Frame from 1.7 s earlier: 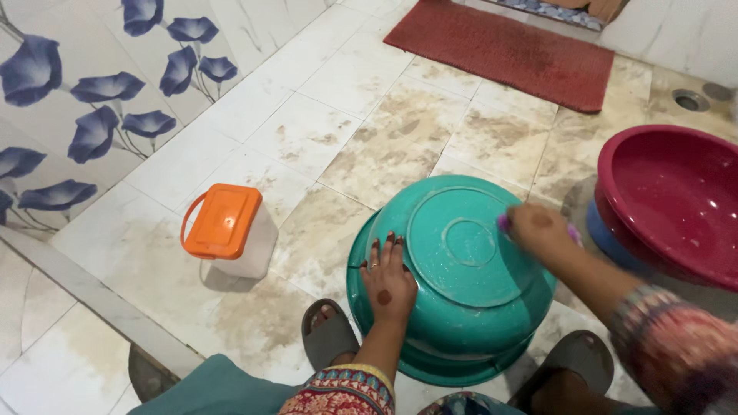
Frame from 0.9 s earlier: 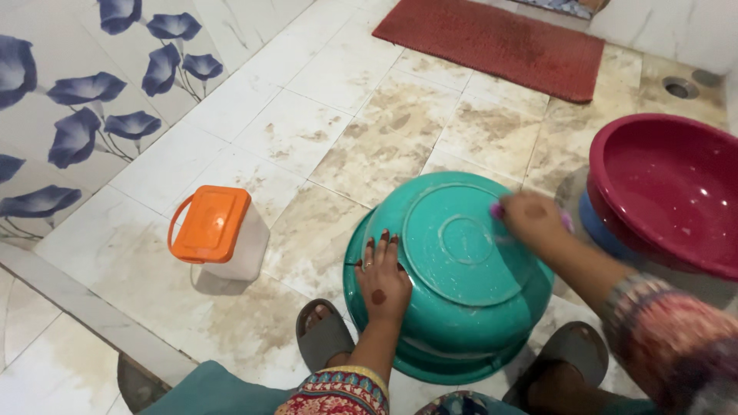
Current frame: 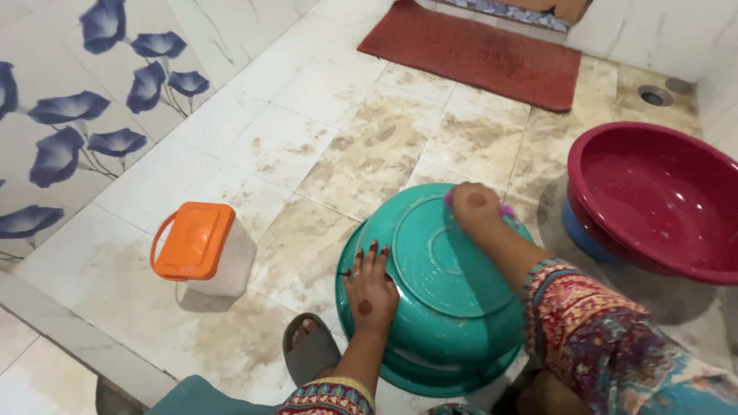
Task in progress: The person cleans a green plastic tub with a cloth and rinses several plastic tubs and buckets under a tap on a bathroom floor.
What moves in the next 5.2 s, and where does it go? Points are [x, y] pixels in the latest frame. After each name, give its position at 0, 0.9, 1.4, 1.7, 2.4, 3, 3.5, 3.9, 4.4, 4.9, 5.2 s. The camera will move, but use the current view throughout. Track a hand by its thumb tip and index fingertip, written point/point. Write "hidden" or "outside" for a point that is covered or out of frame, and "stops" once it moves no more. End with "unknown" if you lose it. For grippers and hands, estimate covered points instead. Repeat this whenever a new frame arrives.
purple cloth: [452, 202] [448, 194] [454, 295] [409, 218] [414, 262] [448, 256] [451, 233] [480, 201] [453, 195] [415, 215] [456, 202]
left hand: [382, 277]/[384, 248] [383, 276]/[385, 247] [387, 273]/[388, 243] [386, 273]/[388, 244] [389, 275]/[391, 245] [390, 268]/[393, 245] [414, 270]/[382, 244] [408, 274]/[386, 246] stops
right hand: [455, 205]/[458, 206] [457, 208]/[456, 204] [462, 307]/[464, 304] [418, 223]/[419, 221] [428, 285]/[423, 273] [458, 264]/[452, 264] [451, 233]/[454, 233] [481, 208]/[490, 195] [460, 201]/[459, 198] [428, 223]/[420, 215] [462, 207]/[465, 202]

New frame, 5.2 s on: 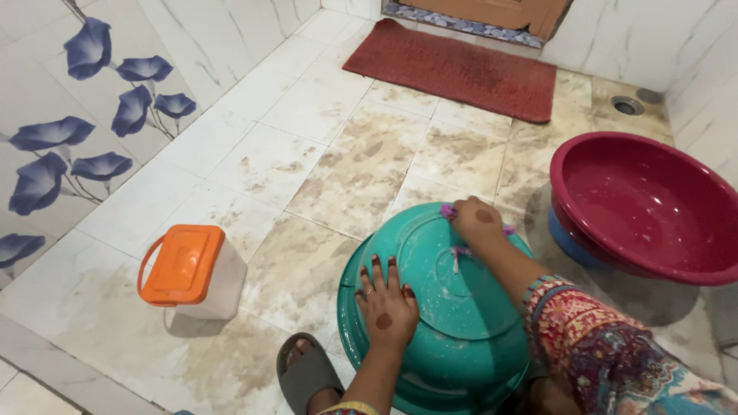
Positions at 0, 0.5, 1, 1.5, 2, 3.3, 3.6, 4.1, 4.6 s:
green plastic tub: [438, 304] [438, 304] [439, 306] [438, 302] [437, 303] [442, 299] [449, 301] [454, 293] [453, 290]
purple cloth: [449, 211] [445, 212] [425, 218] [497, 235] [422, 260] [420, 320] [391, 229] [389, 224] [381, 261]
left hand: [405, 287]/[389, 259] [405, 287]/[391, 259] [405, 287]/[391, 259] [405, 282]/[390, 256] [407, 283]/[392, 257] [383, 286]/[373, 260] [367, 294]/[360, 280] [371, 297]/[364, 288] [380, 283]/[366, 277]
right hand: [455, 215]/[457, 210] [456, 217]/[455, 216] [431, 224]/[430, 220] [506, 249]/[515, 254] [425, 258]/[418, 248] [436, 333]/[415, 316] [404, 231]/[391, 233] [400, 224]/[389, 217] [391, 254]/[386, 253]

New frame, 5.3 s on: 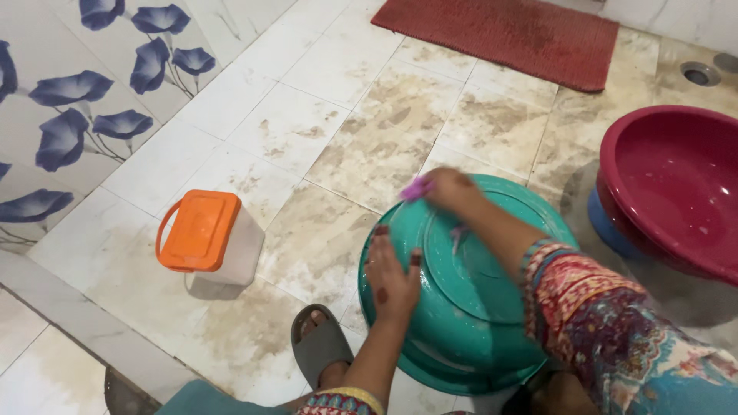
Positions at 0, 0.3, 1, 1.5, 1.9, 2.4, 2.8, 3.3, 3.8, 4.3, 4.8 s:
green plastic tub: [468, 281] [465, 281] [471, 282] [469, 282] [475, 292] [475, 292] [475, 292] [475, 292] [462, 284] [519, 185] [507, 174]
purple cloth: [414, 190] [498, 191] [461, 174] [580, 248] [557, 229] [470, 209] [340, 226] [329, 261] [281, 261] hidden hidden
left hand: [408, 252]/[378, 235] [438, 270]/[415, 237] [433, 274]/[415, 240] [428, 267]/[411, 236] [469, 277]/[450, 234] [429, 234]/[433, 223] [359, 231]/[356, 238] [336, 258]/[315, 238] [354, 310]/[344, 320] [414, 296]/[416, 300] [430, 335]/[430, 341]
right hand: [429, 194]/[424, 188] [495, 177]/[500, 180] [463, 181]/[463, 172] [567, 259]/[578, 255] [579, 212]/[579, 201] [484, 194]/[480, 184] [385, 242]/[382, 200] [557, 308]/[535, 272] [536, 326]/[560, 299] [570, 271]/[578, 247] [626, 257]/[622, 237]

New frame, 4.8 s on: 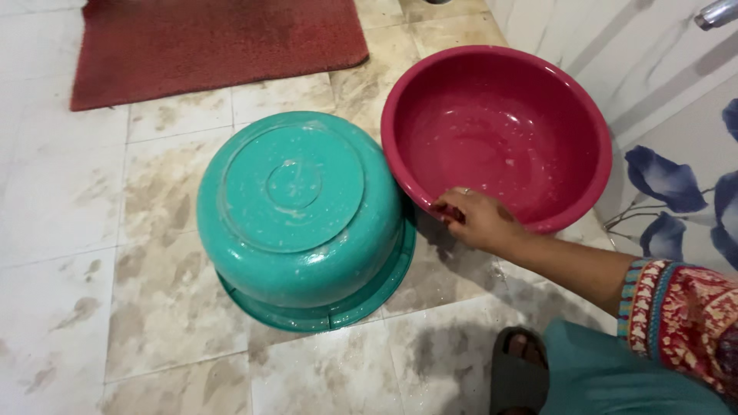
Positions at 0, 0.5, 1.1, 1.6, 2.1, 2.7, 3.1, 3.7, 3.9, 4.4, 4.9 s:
red plastic tub: [496, 141] [496, 141] [496, 141] [496, 141] [496, 141] [496, 141] [503, 132] [510, 113] [472, 81] [411, 64] [410, 68]
left hand: [369, 382]/[374, 384] [374, 362]/[380, 367] [410, 292]/[417, 299] [442, 303]/[445, 310] [464, 318]/[452, 318] [444, 265]/[440, 274] [447, 215]/[460, 254] [430, 174]/[441, 181] [412, 136]/[416, 149] [389, 115]/[393, 123] [470, 137]/[464, 137]
right hand: [452, 224]/[437, 205] [464, 186]/[451, 175] [580, 173]/[571, 161] [563, 176]/[544, 168] [543, 186]/[522, 178] [667, 36]/[659, 17] outside [652, 124]/[639, 121] [632, 125]/[619, 123] [587, 111]/[573, 112] [586, 98]/[588, 125]

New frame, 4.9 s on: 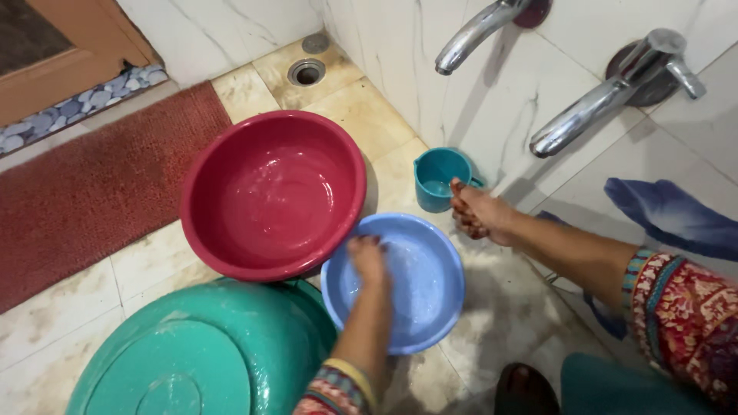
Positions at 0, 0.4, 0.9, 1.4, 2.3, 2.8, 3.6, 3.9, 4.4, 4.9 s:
small blue plastic tub: [393, 282] [393, 282] [393, 282] [393, 282] [391, 291] [392, 279] [399, 295] [393, 304] [412, 284] [444, 243]
teal plastic mug: [443, 179] [443, 179] [443, 179] [443, 179] [453, 195] [568, 325] [565, 334] stops
left hand: [370, 234]/[366, 232] [494, 168]/[504, 176] [481, 168]/[486, 170] [445, 195]/[460, 183] [405, 306]/[397, 291] [415, 349]/[420, 336] [371, 357]/[370, 350] [393, 381]/[392, 365] [321, 379]/[327, 362] [341, 387]/[347, 373]
right hand: [457, 182]/[469, 211] [488, 181]/[478, 175] [490, 174]/[474, 176] [458, 181]/[458, 177] [438, 227]/[439, 223] [529, 312]/[539, 304] [449, 221]/[452, 221] [456, 265]/[457, 266] [464, 307]/[471, 305] [468, 228]/[461, 224]

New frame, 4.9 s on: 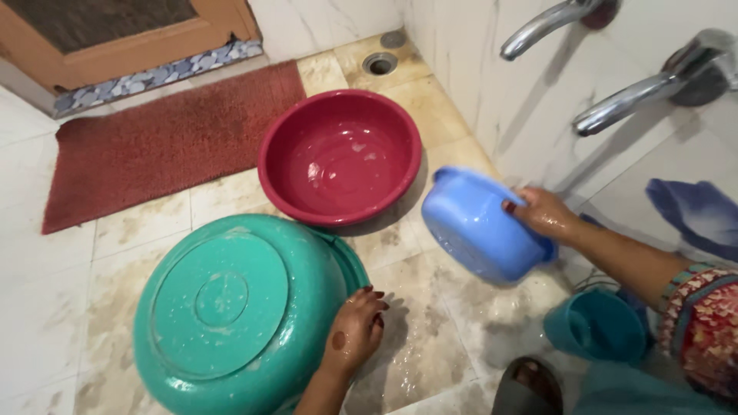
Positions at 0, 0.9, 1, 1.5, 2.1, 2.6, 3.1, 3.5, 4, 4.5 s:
small blue plastic tub: [487, 226] [498, 208] [505, 198] [508, 201] [513, 205] [466, 198] [504, 189] [497, 191] [486, 200] [494, 203]
left hand: [377, 318]/[384, 308] [549, 174]/[543, 163] [558, 203]/[563, 173] [534, 188]/[525, 160] [530, 234]/[518, 226] [507, 217]/[498, 195] [522, 240]/[528, 206] [520, 243]/[525, 212] [508, 195]/[507, 189] [466, 191]/[472, 199]
right hand: [514, 212]/[507, 209] [566, 193]/[541, 201] [578, 190]/[552, 195] [547, 202]/[545, 206] [509, 166]/[528, 140] [486, 173]/[487, 141] [515, 137]/[521, 109] [520, 157]/[520, 130] [489, 190]/[490, 156] [488, 191]/[485, 170]

